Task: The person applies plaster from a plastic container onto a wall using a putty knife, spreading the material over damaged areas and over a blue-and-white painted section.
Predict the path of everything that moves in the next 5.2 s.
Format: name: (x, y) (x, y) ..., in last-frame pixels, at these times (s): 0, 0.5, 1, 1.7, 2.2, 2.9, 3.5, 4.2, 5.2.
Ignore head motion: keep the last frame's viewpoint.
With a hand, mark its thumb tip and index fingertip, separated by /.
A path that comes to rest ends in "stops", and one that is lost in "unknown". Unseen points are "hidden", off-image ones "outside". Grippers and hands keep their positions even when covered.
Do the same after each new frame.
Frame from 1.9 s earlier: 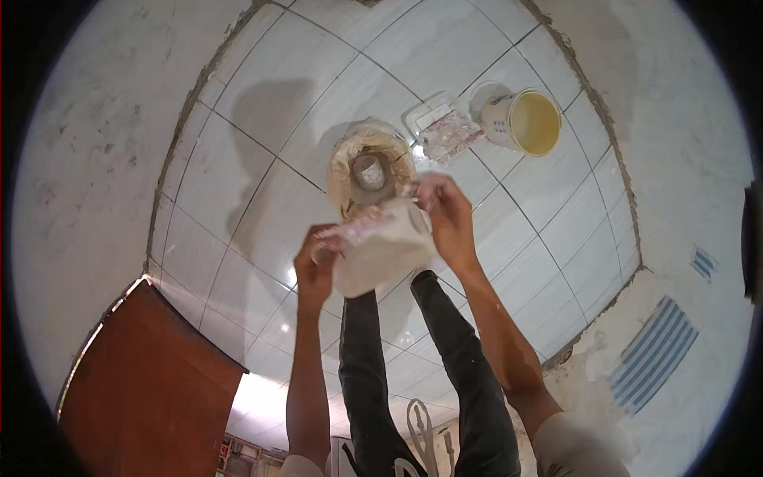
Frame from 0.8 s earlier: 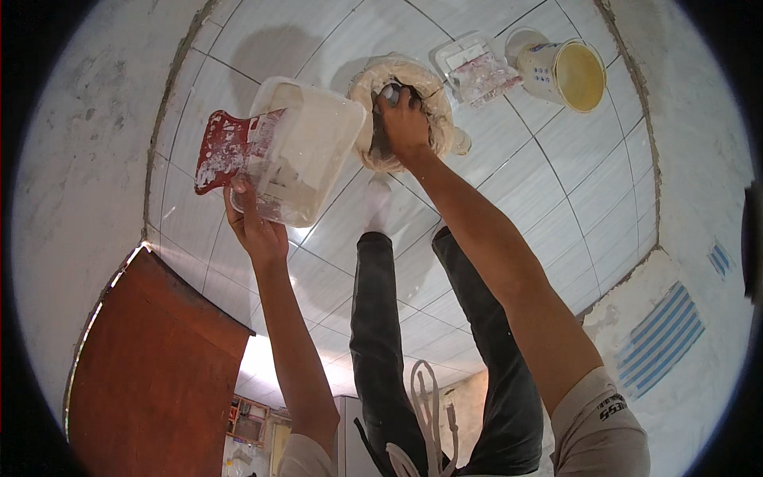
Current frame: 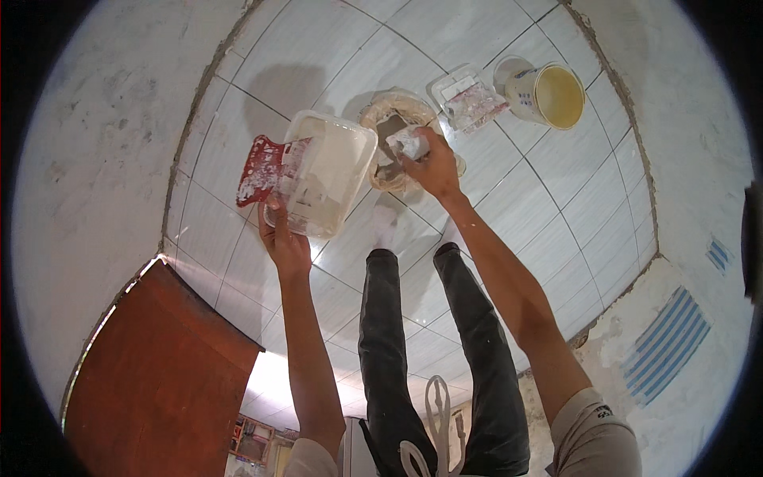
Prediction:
white plastic mixing tub: (327, 173) (354, 172) (383, 173) (393, 172) (389, 181) (396, 169) (359, 179) (348, 189) hidden
red putty scraper: (269, 171) (304, 166) (341, 157) (346, 159) (349, 162) (344, 163) (299, 173) (293, 174) hidden
small plastic scoop cup: (408, 143) (426, 172) (431, 198) (457, 193) (454, 175) (418, 219) (474, 143) (410, 141) hidden
left hand: (275, 201)/(278, 193) (299, 195)/(302, 179) (333, 194)/(340, 179) (337, 197)/(345, 183) (340, 199)/(346, 183) (336, 200)/(341, 184) (298, 209)/(303, 195) (286, 205)/(294, 191) unknown
right hand: (403, 157)/(417, 130) (410, 205)/(441, 157) (418, 243)/(429, 194) (441, 238)/(452, 193) (453, 209)/(466, 165) (415, 259)/(418, 230) (484, 155)/(500, 141) (433, 167)/(435, 156) unknown

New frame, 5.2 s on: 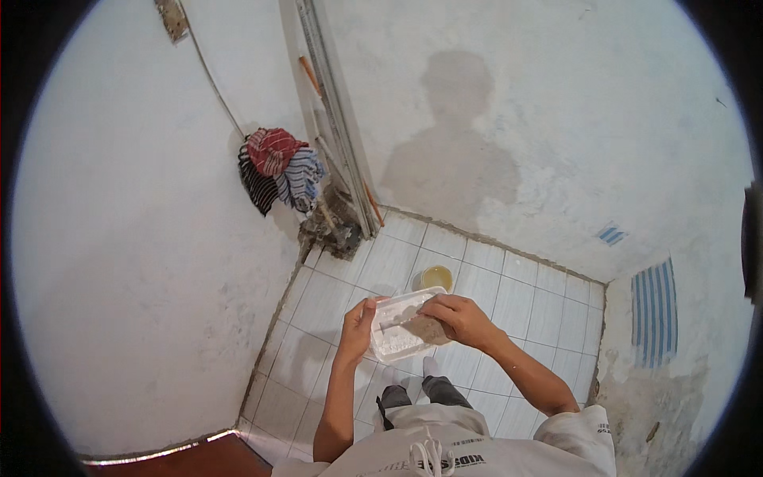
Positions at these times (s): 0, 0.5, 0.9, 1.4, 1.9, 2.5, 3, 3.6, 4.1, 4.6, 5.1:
white plastic mixing tub: (408, 324) (422, 323) (424, 328) (439, 325) (463, 329) (481, 322) (497, 327) (501, 327) (501, 334) (501, 330) (509, 326)
red putty scraper: (410, 315) (424, 314) (427, 317) (444, 324) (471, 319) (489, 324) (504, 321) (505, 335) (509, 321) (499, 338) (507, 332)
left hand: (375, 302)/(390, 304) (389, 292)/(401, 293) (391, 293)/(406, 298) (410, 287)/(421, 293) (442, 290)/(449, 296) (461, 288)/(464, 292) (479, 290)/(481, 295) (484, 292)/(485, 297) (494, 297)/(493, 302) (487, 292)/(488, 299) (494, 291)/(494, 298)
right hand: (433, 321)/(425, 312) (448, 325)/(439, 306) (453, 327)/(445, 305) (468, 336)/(465, 315) (491, 328)/(489, 307) (510, 333)/(511, 316) (524, 328)/(527, 312) (526, 339)/(526, 328) (522, 331)/(522, 315) (516, 341)/(518, 334) (526, 341)/(524, 334)

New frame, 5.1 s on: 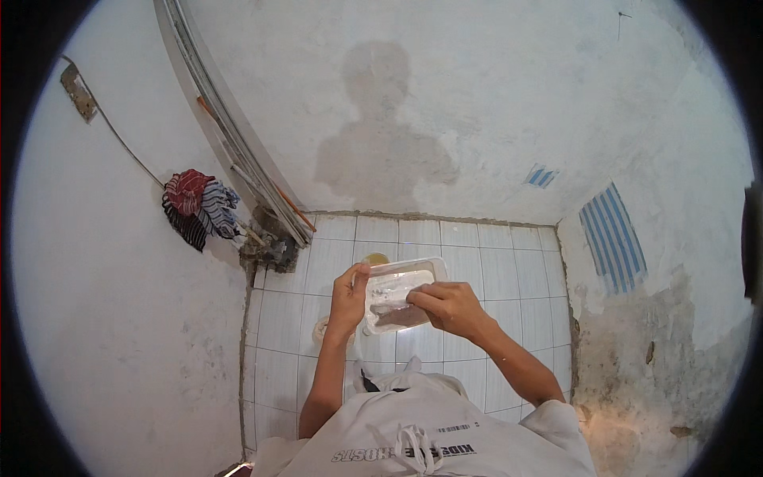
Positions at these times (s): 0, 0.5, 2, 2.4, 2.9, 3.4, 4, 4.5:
right hand: (423, 306)/(413, 300) (429, 303)/(422, 294) (417, 305)/(408, 299) (424, 304)/(419, 297) (424, 290)/(418, 281) (425, 304)/(417, 296) (417, 302)/(411, 295) (419, 295)/(411, 286)

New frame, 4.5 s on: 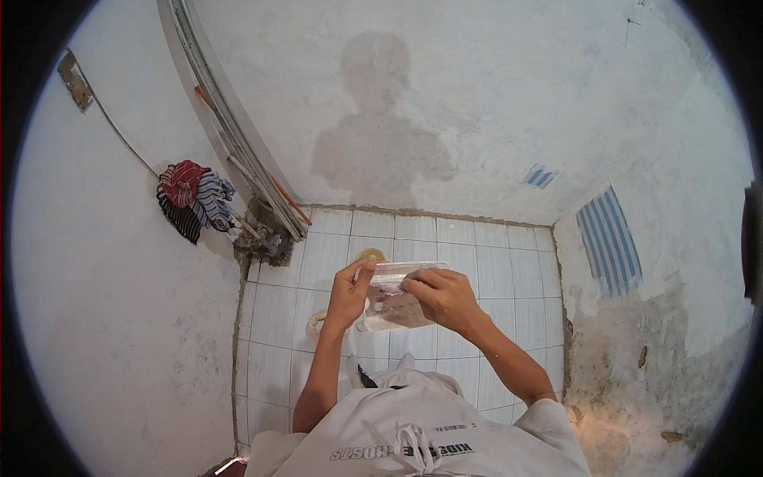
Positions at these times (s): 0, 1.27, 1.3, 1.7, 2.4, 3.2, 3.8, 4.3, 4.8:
white plastic mixing tub: (401, 297) (396, 290) (396, 291) (398, 296) (402, 300) (403, 301) (403, 298) (393, 288) (387, 286)
red putty scraper: (391, 290) (399, 313) (398, 313) (392, 296) (401, 303) (390, 290) (390, 290) (388, 306) (382, 306)
left hand: (373, 262)/(379, 269) (356, 256)/(369, 264) (355, 255)/(370, 263) (362, 261)/(373, 269) (365, 264)/(375, 269) (372, 266)/(380, 272) (371, 266)/(380, 269) (353, 258)/(365, 265) (343, 258)/(356, 262)
right hand: (416, 298)/(408, 289) (417, 309)/(409, 301) (417, 311)/(407, 304) (419, 304)/(411, 297) (427, 304)/(421, 298) (416, 292)/(410, 285) (418, 293)/(408, 285) (415, 311)/(403, 300) (412, 310)/(400, 300)

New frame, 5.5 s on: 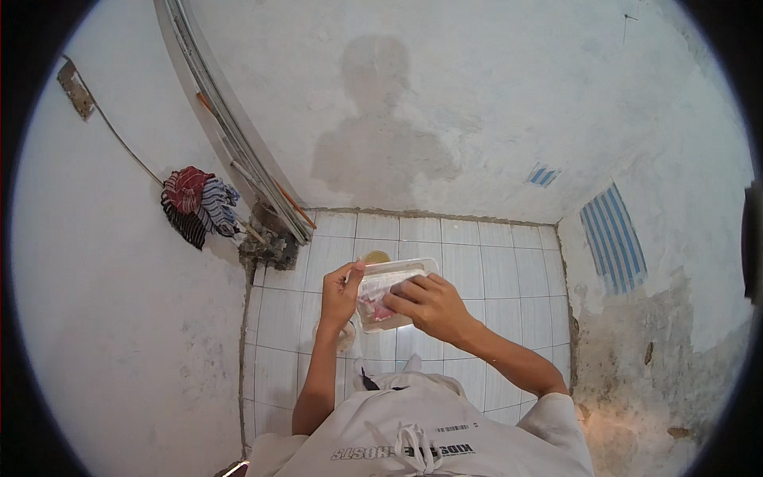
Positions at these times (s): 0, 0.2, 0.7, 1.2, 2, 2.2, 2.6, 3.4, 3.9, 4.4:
white plastic mixing tub: (392, 292) (394, 295) (390, 296) (393, 298) (400, 294) (396, 293) (399, 293) (406, 296) (408, 295) (413, 300)
red putty scraper: (378, 308) (375, 306) (376, 317) (377, 323) (378, 309) (379, 322) (390, 301) (407, 299) stops
left hand: (360, 262)/(371, 269) (367, 263)/(375, 273) (364, 265)/(372, 270) (366, 268)/(375, 272) (366, 267)/(376, 271) (359, 266)/(370, 269) (363, 263)/(377, 267) (371, 262)/(383, 267) (373, 263)/(383, 269) (380, 267)/(393, 271)
right hand: (402, 309)/(388, 300) (395, 307)/(383, 296) (399, 318)/(387, 309) (400, 327)/(388, 318) (402, 315)/(391, 304) (407, 325)/(392, 316) (417, 303)/(404, 294) (432, 304)/(424, 290) (435, 309)/(428, 303) (439, 304)/(431, 296)

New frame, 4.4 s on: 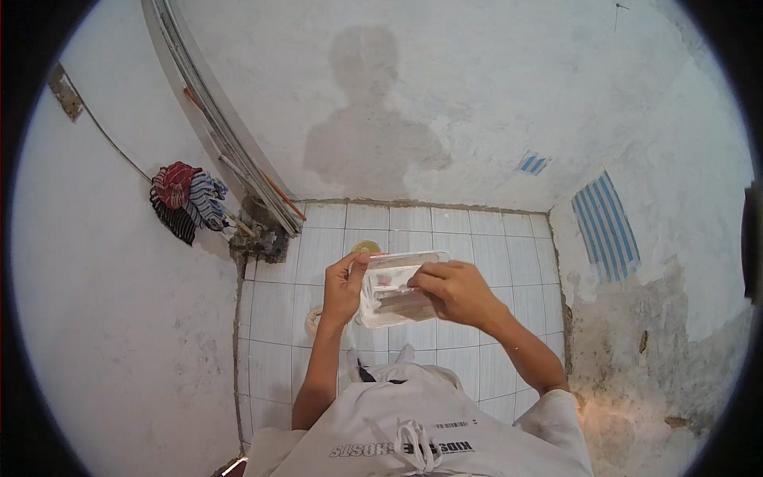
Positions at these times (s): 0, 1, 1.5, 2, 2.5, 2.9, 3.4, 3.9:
red putty scraper: (397, 292) (410, 313) (401, 310) (393, 302) (397, 315) (388, 297) (393, 313) (412, 299)
right hand: (426, 292)/(418, 284) (430, 316)/(423, 308) (421, 313)/(407, 303) (419, 300)/(410, 294) (419, 314)/(412, 307) (418, 308)/(408, 300) (421, 316)/(411, 311) (437, 303)/(430, 294)

